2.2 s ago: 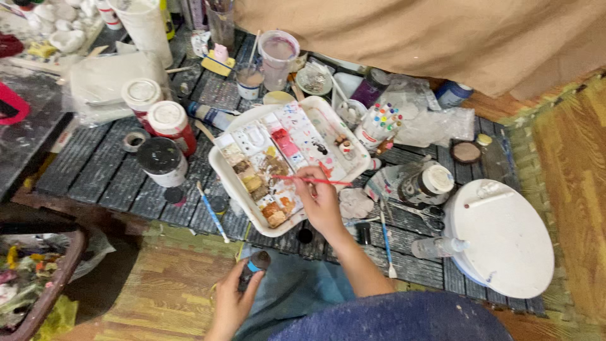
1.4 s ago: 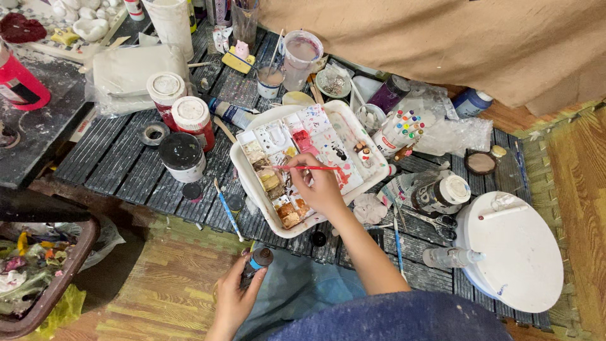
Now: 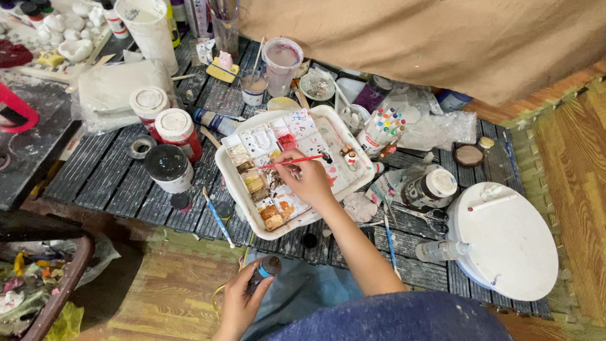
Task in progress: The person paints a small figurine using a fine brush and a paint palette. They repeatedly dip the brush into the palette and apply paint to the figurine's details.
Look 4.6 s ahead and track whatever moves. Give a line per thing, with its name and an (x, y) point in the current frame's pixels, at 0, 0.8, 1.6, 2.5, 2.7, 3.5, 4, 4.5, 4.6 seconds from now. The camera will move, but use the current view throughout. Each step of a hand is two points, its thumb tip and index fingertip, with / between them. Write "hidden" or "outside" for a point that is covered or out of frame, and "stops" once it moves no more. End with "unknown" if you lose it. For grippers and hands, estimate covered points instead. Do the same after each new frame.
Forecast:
red fine paintbrush: (290, 162) (322, 246) (363, 252) (377, 255) (362, 256) (368, 247) (370, 253) (384, 258) (390, 268)
brown paint tube with blue band: (260, 277) (269, 261) (309, 251) (319, 257) (324, 260) (300, 228) stops
black paint tube cap: (309, 241) (308, 236) (334, 253) (342, 258) (337, 268) (320, 217) stops
small white, red and brown figurine: (349, 157) (349, 157) (349, 157) (349, 157) (349, 157) (349, 157) (349, 157) (339, 149) (343, 150)
left hand: (269, 280)/(263, 263) (279, 265)/(273, 248) (317, 263)/(322, 240) (331, 269)/(332, 244) (323, 269)/(334, 247) (321, 242)/(338, 222) (335, 158)/(331, 139) (338, 161)/(326, 144) (339, 162)/(332, 144)
right hand: (278, 168)/(280, 164) (302, 248)/(320, 247) (336, 262)/(361, 257) (352, 271)/(370, 264) (336, 259)/(350, 253) (342, 250)/(358, 249) (354, 248)/(352, 246) (381, 267)/(366, 249) (393, 289)/(378, 258)

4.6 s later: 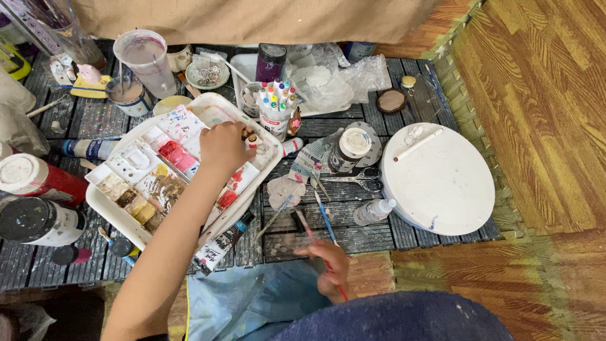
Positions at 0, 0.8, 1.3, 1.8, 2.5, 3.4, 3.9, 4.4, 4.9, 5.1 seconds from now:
red fine paintbrush: (322, 256) (350, 262) (331, 281) (321, 285) (335, 285) (332, 281) (334, 281) (338, 274) stops
small white, red and brown figurine: (251, 140) (246, 273) (250, 282) (250, 283) (248, 284) (249, 283) stops
left hand: (254, 153)/(240, 135) (254, 290)/(242, 249) (260, 304)/(250, 258) (259, 309)/(250, 259) (257, 309)/(251, 259) (258, 308)/(252, 260) (259, 307)/(251, 258) (256, 306)/(250, 259) stops
right hand: (328, 278)/(309, 248) (345, 264)/(339, 265) (306, 277)/(310, 271) (305, 277)/(312, 274) (298, 277)/(305, 272) (294, 276)/(301, 272) (296, 275)/(303, 270) (308, 269)/(313, 264) (302, 268)/(308, 265) (302, 271)/(306, 265)

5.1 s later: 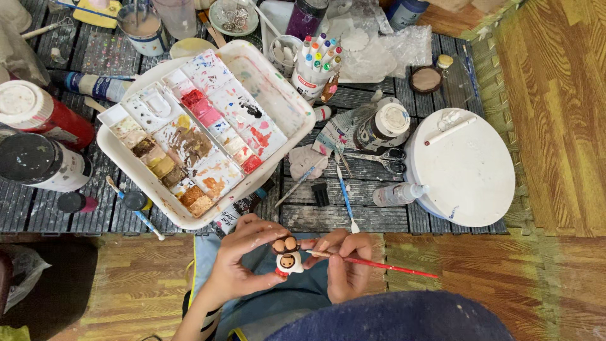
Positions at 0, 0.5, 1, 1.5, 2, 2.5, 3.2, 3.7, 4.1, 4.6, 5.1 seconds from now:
red fine paintbrush: (369, 262) (370, 264) (369, 267) (344, 267) (344, 267) (342, 267) (370, 262) (375, 265) (374, 259) (374, 254) (348, 252)
small white, red and brown figurine: (287, 257) (288, 257) (288, 256) (289, 251) (289, 250) (290, 249) (289, 242) (288, 239) (289, 233) (288, 240) (286, 243)
left hand: (284, 278)/(282, 232) (286, 278)/(283, 232) (287, 277)/(282, 233) (289, 273)/(281, 230) (289, 270)/(281, 229) (289, 269)/(281, 229) (288, 261)/(280, 226) (287, 257)/(276, 226) (283, 246)/(283, 230) (286, 251)/(276, 238) (282, 251)/(267, 252)
right hand: (335, 254)/(340, 248) (334, 250)/(341, 246) (331, 253)/(338, 249) (326, 254)/(334, 251) (327, 255)/(336, 251) (323, 255)/(332, 248) (352, 249)/(360, 247) (341, 248)/(348, 245) (341, 243)/(347, 241) (345, 239)/(347, 236) (326, 230)/(310, 230)

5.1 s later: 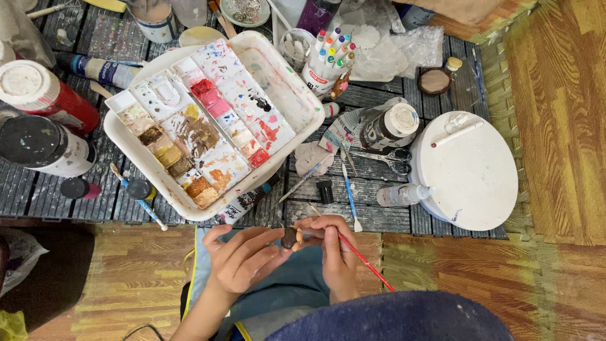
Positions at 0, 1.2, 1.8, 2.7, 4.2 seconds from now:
red fine paintbrush: (352, 249) (360, 257) (354, 265) (350, 258) (349, 259)
small white, red and brown figurine: (292, 239) (236, 209) (261, 222) (263, 228) (267, 225)
left hand: (287, 246)/(274, 247) (212, 216)/(252, 209) (237, 226)/(274, 215) (238, 231)/(276, 238) (243, 225)/(283, 227)
right hand: (331, 226)/(315, 226) (340, 245)/(322, 241) (317, 254)/(316, 244) (312, 242)/(312, 237) (315, 243)/(309, 238)

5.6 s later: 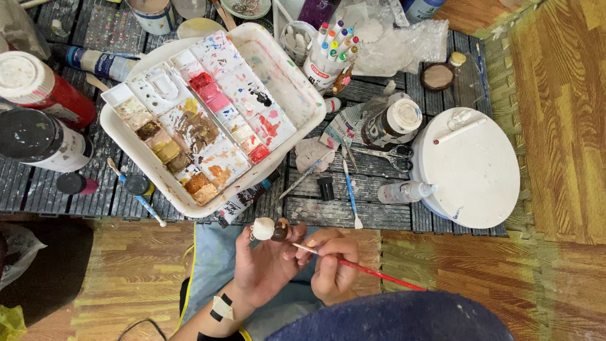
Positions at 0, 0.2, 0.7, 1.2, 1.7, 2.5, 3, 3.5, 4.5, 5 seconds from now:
red fine paintbrush: (358, 267) (358, 267) (353, 264) (343, 264) (343, 262) (365, 262) (361, 258) (362, 243) (364, 241) (374, 231)
small white, red and brown figurine: (269, 229) (273, 232) (273, 232) (273, 227) (274, 226) (268, 239) (272, 233) (275, 231) (277, 227) (250, 211)
left hand: (247, 223)/(281, 237) (249, 228)/(283, 236) (251, 230)/(288, 232) (251, 227)/(284, 226) (251, 229)/(284, 229) (273, 250)/(245, 236) (278, 244)/(253, 231) (275, 245)/(262, 235) (275, 241)/(267, 225) (262, 219)/(233, 217)
right hand: (330, 260)/(324, 248) (330, 261)/(323, 249) (325, 255)/(320, 247) (318, 253)/(318, 246) (316, 248)/(316, 241) (348, 248)/(346, 239) (326, 247)/(325, 239) (326, 246)/(321, 242) (326, 242)/(319, 239) (351, 229)/(338, 228)

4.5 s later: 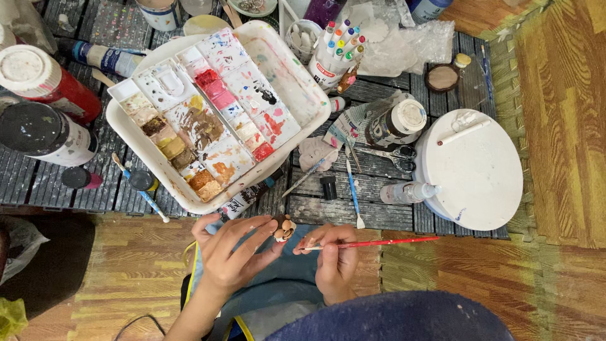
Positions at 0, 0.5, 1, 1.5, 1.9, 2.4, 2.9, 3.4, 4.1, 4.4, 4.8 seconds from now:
red fine paintbrush: (369, 243) (379, 234) (364, 213) (364, 207) (351, 196) (349, 196) (348, 194) (371, 181) (306, 55) (213, 16) outside
small white, red and brown figurine: (283, 228) (256, 211) (245, 211) (254, 186) (254, 183) (258, 179) (262, 199) (119, 248) (108, 258) (119, 268) (136, 232)
left hand: (281, 241)/(273, 226) (267, 219)/(240, 217) (261, 212)/(227, 221) (271, 182)/(236, 199) (275, 177)/(237, 195) (273, 184)/(241, 187) (269, 211)/(247, 201) (141, 252)/(94, 246) (122, 267)/(77, 262) (141, 271)/(94, 264) (153, 245)/(110, 235)
right hand: (331, 243)/(324, 241) (356, 232)/(344, 230) (339, 208)/(330, 214) (336, 203)/(328, 207) (323, 192)/(318, 194) (321, 193)/(316, 196) (320, 193)/(315, 197) (350, 165)/(337, 166) (272, 49)/(272, 48) (197, 15)/(203, 16) (182, 5)/(194, 10)

